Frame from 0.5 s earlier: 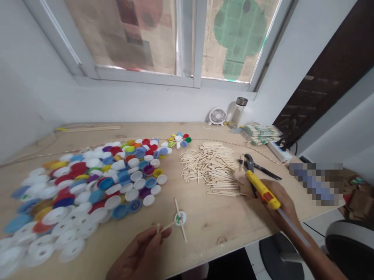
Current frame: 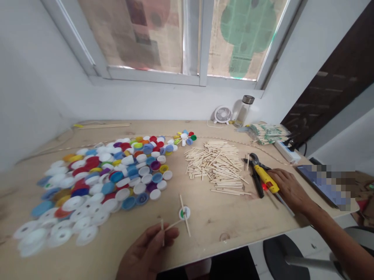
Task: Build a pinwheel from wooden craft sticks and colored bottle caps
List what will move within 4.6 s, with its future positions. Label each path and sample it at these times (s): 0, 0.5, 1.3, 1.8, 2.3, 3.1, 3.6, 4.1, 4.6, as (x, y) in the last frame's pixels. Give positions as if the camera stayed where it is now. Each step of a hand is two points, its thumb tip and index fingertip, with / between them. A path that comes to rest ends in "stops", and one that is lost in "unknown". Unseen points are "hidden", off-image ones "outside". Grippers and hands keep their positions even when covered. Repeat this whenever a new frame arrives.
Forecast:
short wooden stick: (162, 232) (170, 232) (199, 218) (193, 208) stops
short wooden stick: (172, 226) (177, 227) (170, 236) hidden hidden hidden hidden hidden hidden
left hand: (166, 229)/(166, 226) (174, 233)/(175, 227) (173, 240)/(175, 238) (172, 237)/(181, 229) stops
right hand: (272, 184)/(265, 175) (228, 228)/(221, 221) (194, 219)/(198, 224) (197, 207)/(196, 212) stops

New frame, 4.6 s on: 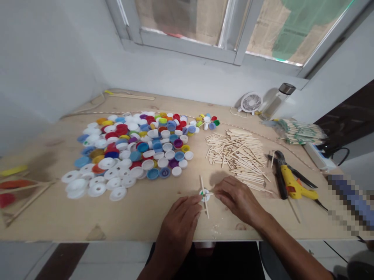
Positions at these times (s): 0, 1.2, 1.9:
right hand: (218, 193)/(215, 196) (304, 207)/(297, 200) (223, 197)/(218, 197)

